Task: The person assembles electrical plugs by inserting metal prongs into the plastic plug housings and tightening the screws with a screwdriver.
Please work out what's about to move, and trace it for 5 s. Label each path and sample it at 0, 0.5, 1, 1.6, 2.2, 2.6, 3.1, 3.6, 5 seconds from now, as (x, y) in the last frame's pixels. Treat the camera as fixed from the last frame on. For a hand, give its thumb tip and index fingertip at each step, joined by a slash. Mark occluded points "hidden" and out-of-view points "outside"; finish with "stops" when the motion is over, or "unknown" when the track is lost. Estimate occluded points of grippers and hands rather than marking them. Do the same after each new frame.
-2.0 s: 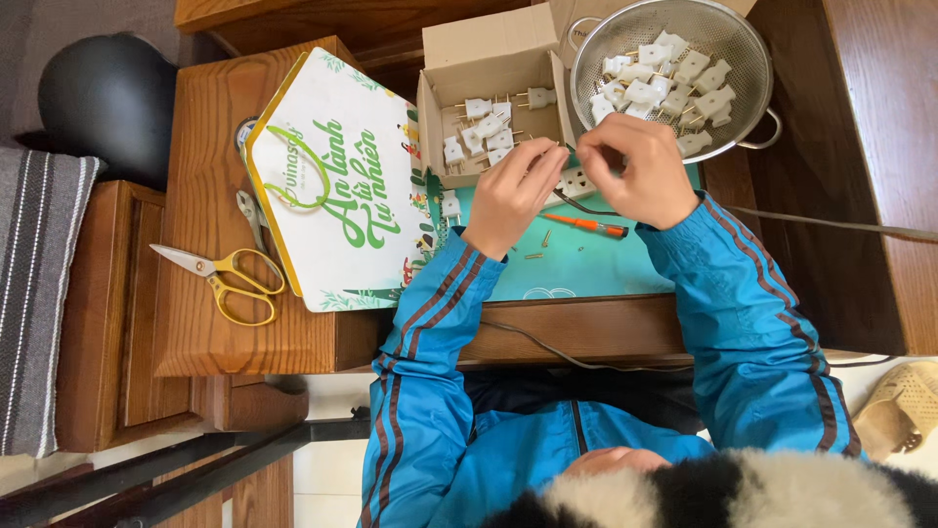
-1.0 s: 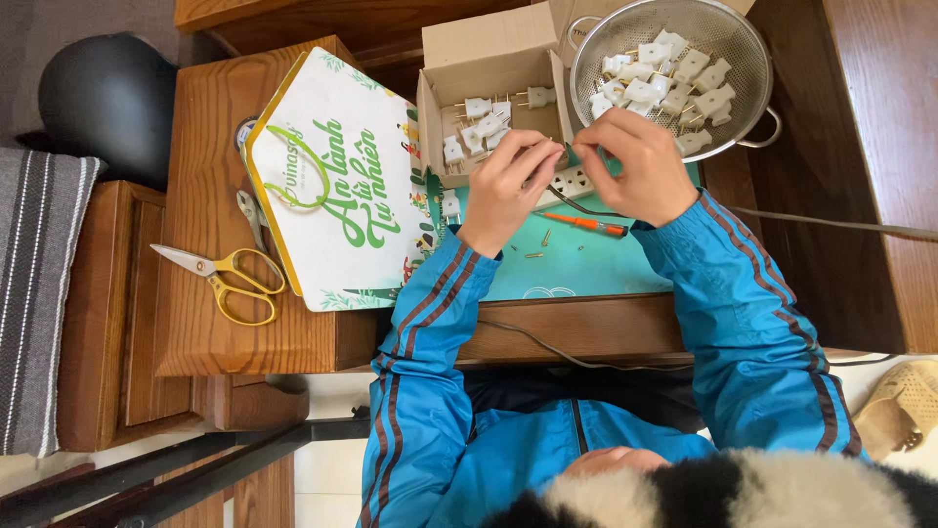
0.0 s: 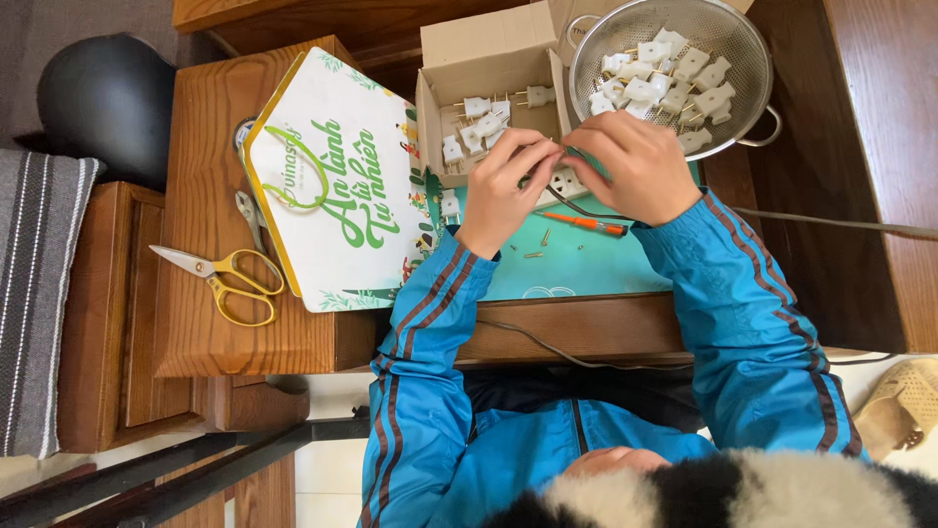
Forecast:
right hand: (571, 151)/(572, 141) (574, 148)/(573, 151) (577, 150)/(577, 146) (578, 150)/(581, 155) (591, 131)/(595, 144) (553, 162)/(558, 153) (570, 141)/(569, 121) (577, 145)/(575, 143) (573, 151)/(566, 147)

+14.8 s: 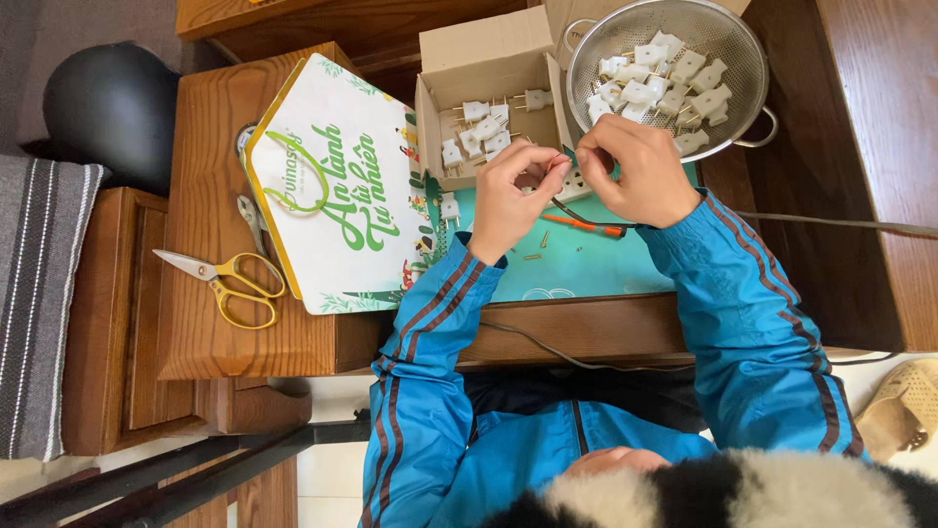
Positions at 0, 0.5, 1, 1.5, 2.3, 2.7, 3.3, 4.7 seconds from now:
dark electrical cord with stripped ends: (755, 214) (755, 214) (755, 214) (745, 192) (744, 202) stops
left hand: (563, 166)/(564, 159) (565, 166)/(564, 159) (564, 162)/(564, 154) (553, 149)/(549, 131) (550, 151)/(533, 126) (563, 154)/(556, 142) (553, 154)/(551, 154) (553, 149)/(552, 141)
right hand: (585, 145)/(586, 160) (583, 146)/(587, 162) (583, 139)/(584, 153) (556, 160)/(556, 153) (553, 167)/(558, 168) (561, 161)/(563, 159) (556, 166)/(564, 167) (558, 159)/(556, 151)

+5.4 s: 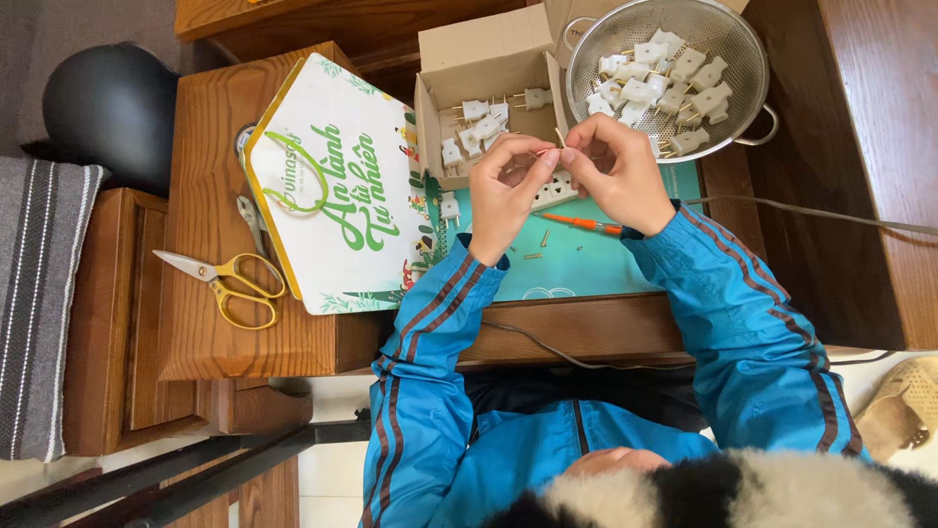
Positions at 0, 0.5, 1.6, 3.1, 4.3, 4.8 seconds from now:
dark electrical cord with stripped ends: (744, 198) (742, 201) (792, 102) (742, 190) stops
brass plug prong: (532, 255) (532, 255) (523, 180) (553, 141) (524, 133) (536, 139)
left hand: (553, 154)/(550, 144) (554, 152)/(553, 141) (521, 191)/(516, 174) (564, 151)/(563, 136) (528, 144)/(535, 120) (537, 149)/(544, 130)
right hand: (565, 151)/(567, 152) (560, 154)/(560, 153) (635, 7)/(645, 61) (575, 136)/(584, 138) (582, 136)/(594, 141) (578, 142)/(589, 153)

